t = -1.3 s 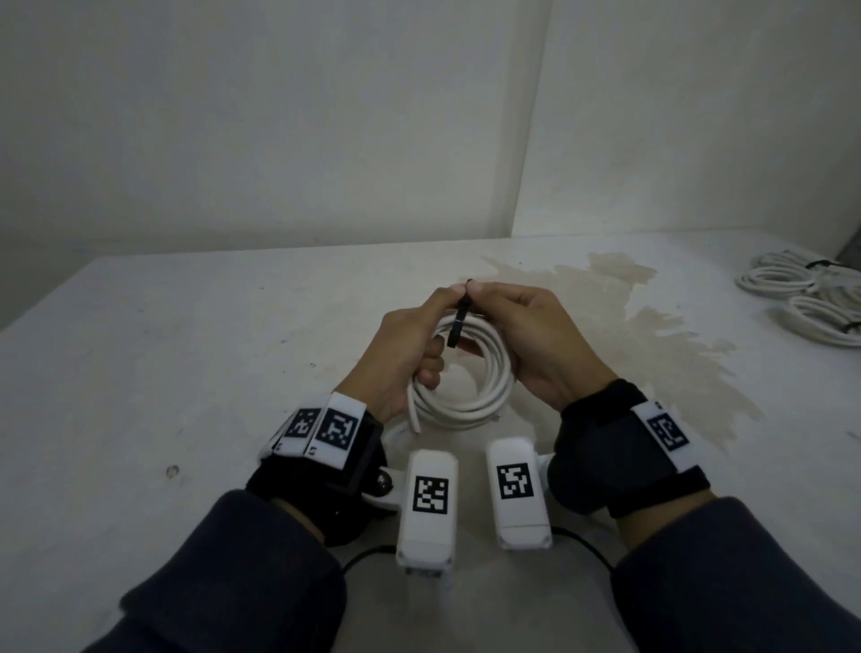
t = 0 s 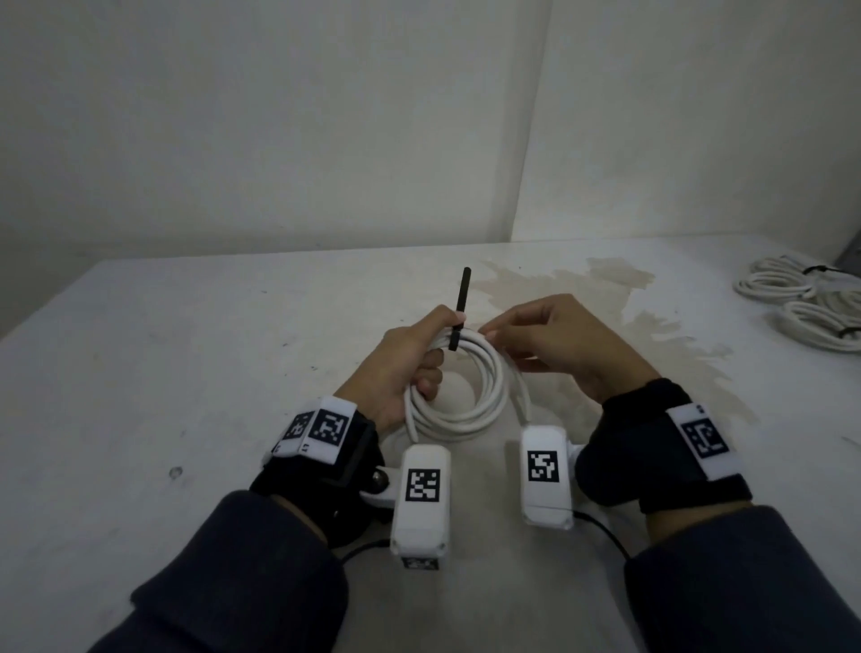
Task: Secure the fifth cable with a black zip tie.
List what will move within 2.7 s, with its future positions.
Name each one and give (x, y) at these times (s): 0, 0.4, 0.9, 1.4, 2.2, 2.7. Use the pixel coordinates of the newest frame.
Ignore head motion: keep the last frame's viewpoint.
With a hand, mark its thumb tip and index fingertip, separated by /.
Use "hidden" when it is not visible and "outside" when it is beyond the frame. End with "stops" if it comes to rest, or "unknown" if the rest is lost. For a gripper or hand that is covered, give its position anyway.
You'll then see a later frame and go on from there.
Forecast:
coiled white cable: (457, 384) (453, 377) (446, 368) (448, 370) (477, 391) (471, 382)
black zip tie: (460, 308) (442, 301) (425, 296) (427, 299) (490, 308) (490, 299)
left hand: (462, 317)/(446, 335) (448, 308)/(428, 330) (434, 301)/(412, 329) (435, 301)/(408, 338) (490, 315)/(492, 332) (481, 309)/(486, 319)
right hand: (485, 335)/(479, 336) (495, 363)/(483, 333) (493, 378)/(482, 334) (486, 379)/(467, 323) (479, 298)/(468, 317) (482, 289)/(474, 300)

